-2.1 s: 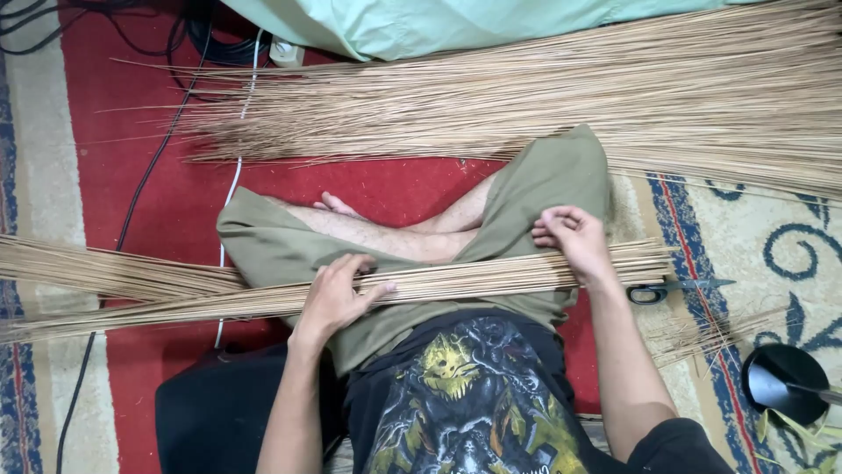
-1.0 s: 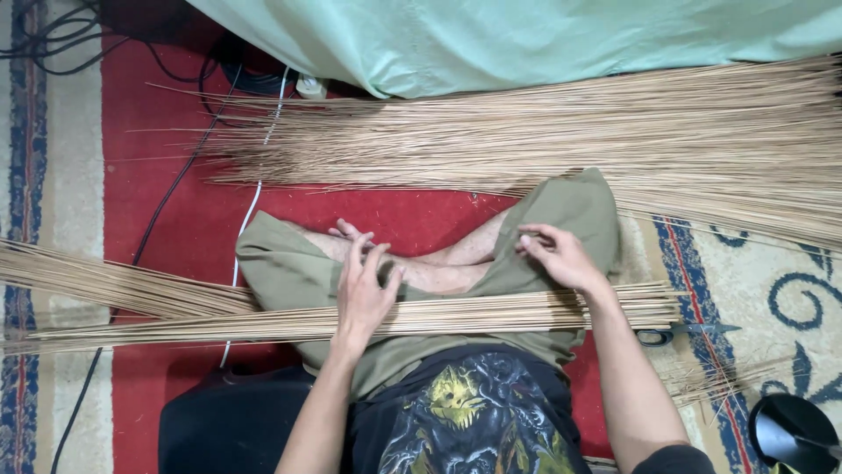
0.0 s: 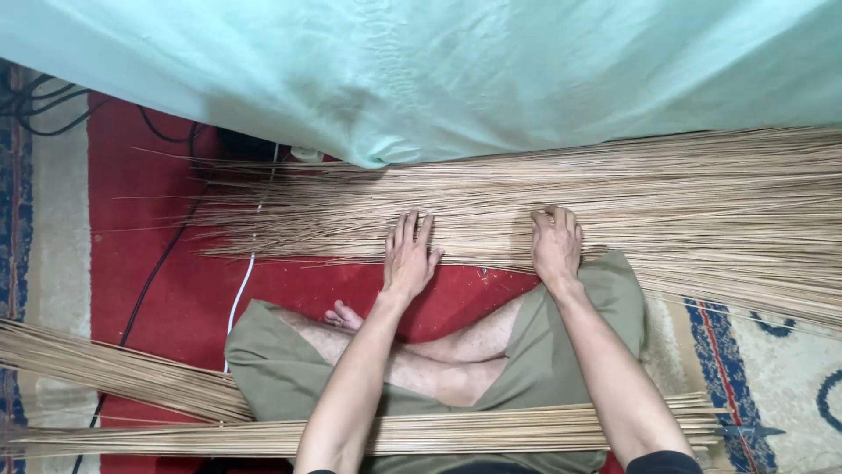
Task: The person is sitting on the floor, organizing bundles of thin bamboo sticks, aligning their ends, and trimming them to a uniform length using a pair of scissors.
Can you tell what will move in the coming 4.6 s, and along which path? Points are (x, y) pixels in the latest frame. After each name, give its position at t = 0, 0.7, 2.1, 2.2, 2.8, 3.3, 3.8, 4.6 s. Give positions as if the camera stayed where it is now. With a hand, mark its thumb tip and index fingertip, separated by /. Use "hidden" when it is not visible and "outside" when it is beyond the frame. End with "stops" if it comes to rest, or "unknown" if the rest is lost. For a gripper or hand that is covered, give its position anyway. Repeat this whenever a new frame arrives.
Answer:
bundle of thin bamboo sticks: (395, 435) (395, 435) (395, 435) (395, 435) (372, 433) (377, 425) (377, 427) (378, 414)
left hand: (441, 251)/(430, 217) (440, 247)/(431, 221) (365, 426)/(355, 401) (377, 431)/(368, 402) (353, 440)/(352, 425) (380, 431)/(383, 428) (376, 438)/(378, 435) (394, 436)/(381, 408)
right hand: (535, 227)/(533, 216) (531, 217)/(533, 217) (571, 394)/(572, 379) (557, 405)/(558, 391) (517, 433)/(514, 423) (503, 427)/(499, 425) (497, 428)/(497, 424) (507, 409)/(510, 392)

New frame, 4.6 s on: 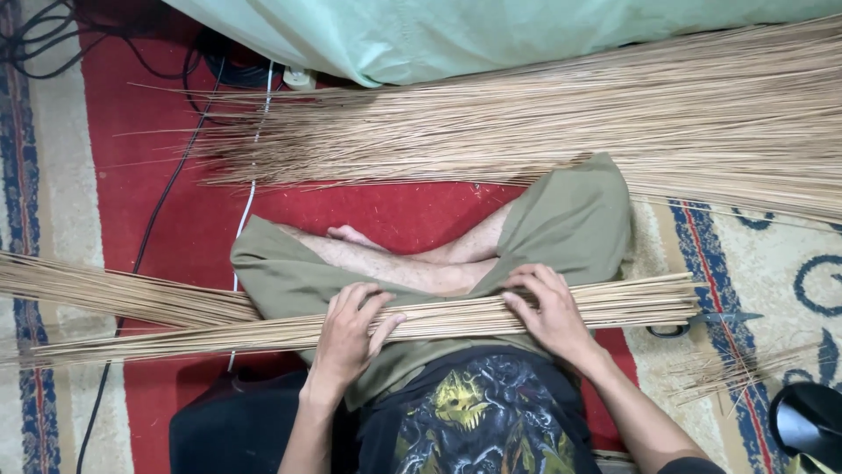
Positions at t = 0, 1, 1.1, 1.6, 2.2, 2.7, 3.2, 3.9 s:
single thin bamboo stick: hidden hidden hidden hidden hidden (415, 209) (402, 275) hidden
left hand: (404, 318)/(391, 297) (425, 174)/(415, 144) (428, 169)/(416, 144) (427, 167)/(423, 144) (436, 162)/(437, 153) (357, 228)/(360, 214) (431, 280)/(429, 257) (376, 315)/(375, 316)
right hand: (503, 299)/(506, 288) (526, 147)/(524, 126) (526, 146)/(525, 128) (529, 152)/(529, 152) (523, 143)/(521, 141) (615, 160)/(611, 152) (524, 259)/(523, 257) (483, 307)/(486, 307)

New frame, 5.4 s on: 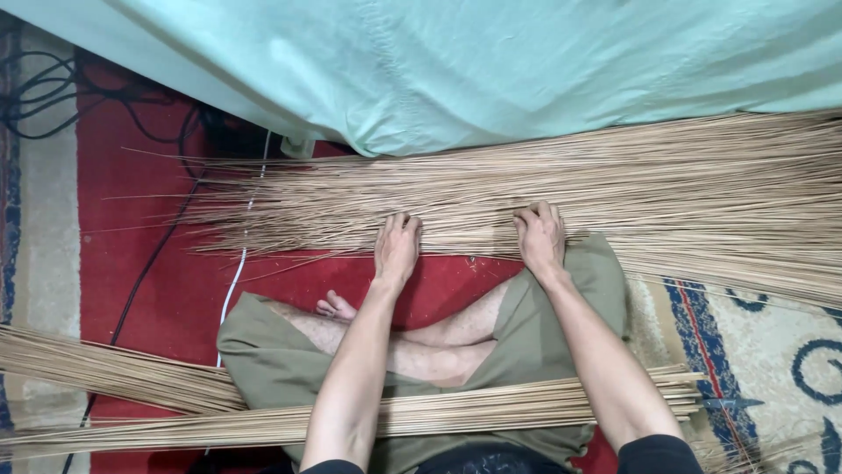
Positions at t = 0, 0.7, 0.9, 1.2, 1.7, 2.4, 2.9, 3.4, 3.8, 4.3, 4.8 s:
bundle of thin bamboo sticks: (388, 417) (388, 417) (388, 417) (388, 417) (388, 417) (361, 403) (367, 399) (403, 406) (396, 402) (401, 400) (400, 409)
single thin bamboo stick: hidden hidden hidden (444, 258) (400, 389) hidden hidden hidden hidden hidden hidden
left hand: (416, 233)/(419, 227) (422, 225)/(424, 223) (418, 234)/(424, 227) (399, 273)/(403, 265) (333, 416)/(327, 402) (336, 432)/(336, 427) (399, 443)/(388, 411) outside/(606, 418) (581, 462)/(602, 410) (582, 462)/(600, 407) (574, 458)/(598, 410)
right hand: (516, 221)/(516, 217) (510, 214)/(511, 213) (519, 219)/(520, 216) (567, 244)/(562, 236) (566, 363)/(567, 361) (493, 418)/(491, 414) (491, 411)/(490, 404) (747, 392)/(718, 371) (715, 390)/(679, 369) (711, 389)/(682, 362) (718, 379)/(702, 359)

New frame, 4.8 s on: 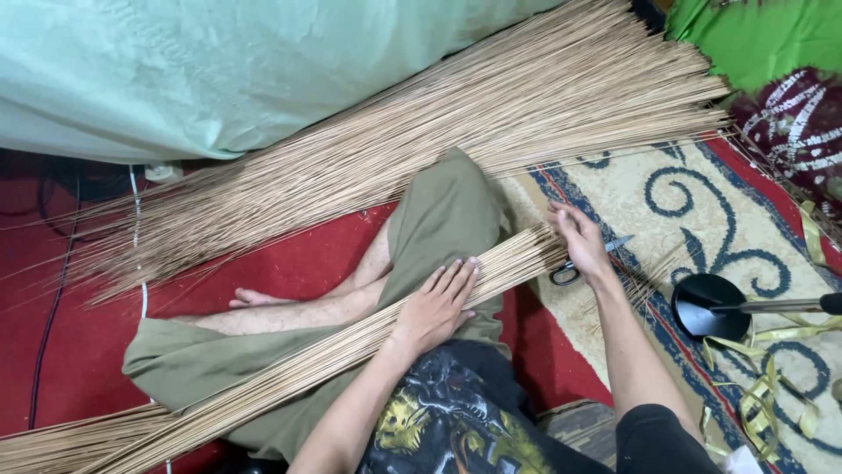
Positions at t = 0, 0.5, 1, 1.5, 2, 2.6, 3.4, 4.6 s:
bundle of thin bamboo sticks: (339, 352) (322, 355) (297, 364) (320, 376) (320, 376) (320, 376) (320, 376) (311, 373)
left hand: (472, 316)/(476, 271) (376, 342)/(335, 295) (338, 352)/(299, 312) (285, 232)/(266, 209) (295, 196)/(294, 188) (303, 193)/(300, 188) (229, 388)/(214, 381) (277, 373)/(275, 369)
right hand: (560, 212)/(551, 205) (407, 309)/(405, 264) (383, 322)/(380, 284) (385, 174)/(382, 163) (385, 158)/(385, 155) (387, 154)/(383, 152) (462, 243)/(452, 236) (383, 317)/(379, 315)

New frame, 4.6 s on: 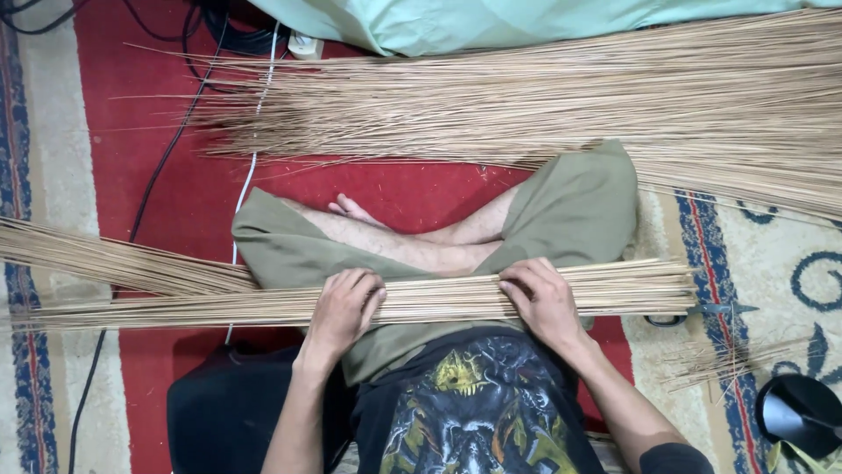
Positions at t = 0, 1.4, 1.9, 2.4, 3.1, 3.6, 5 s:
bundle of thin bamboo sticks: (388, 302) (392, 329) (392, 329) (392, 329) (372, 316) (374, 309) (428, 316)
single thin bamboo stick: hidden hidden (428, 215) (418, 304) hidden hidden hidden
left hand: (385, 293)/(383, 288) (467, 130)/(464, 128) (393, 226)/(391, 218) (387, 324)/(378, 310) (408, 318)/(410, 315) (413, 347)/(411, 298) (432, 332)/(410, 324)
right hand: (501, 283)/(499, 280) (554, 120)/(552, 117) (629, 188)/(630, 177) (552, 296)/(556, 295) (520, 308)/(523, 302) (501, 336)/(496, 291) (441, 326)/(450, 312)

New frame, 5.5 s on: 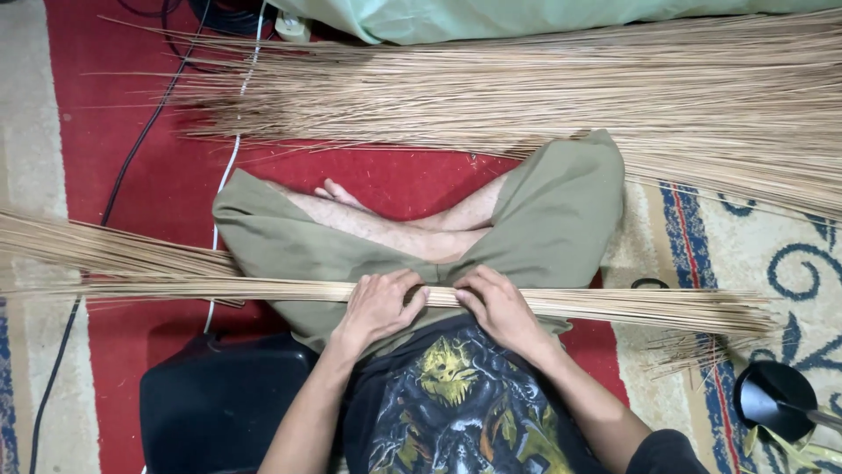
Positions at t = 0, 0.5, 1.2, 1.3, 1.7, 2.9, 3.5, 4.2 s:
right hand: (457, 294)/(453, 290) (461, 289)/(465, 290) (464, 269)/(469, 264) (459, 281)/(466, 277) (466, 290)/(468, 287) (467, 291)/(472, 290) (462, 282)/(472, 281) (457, 280)/(472, 279)

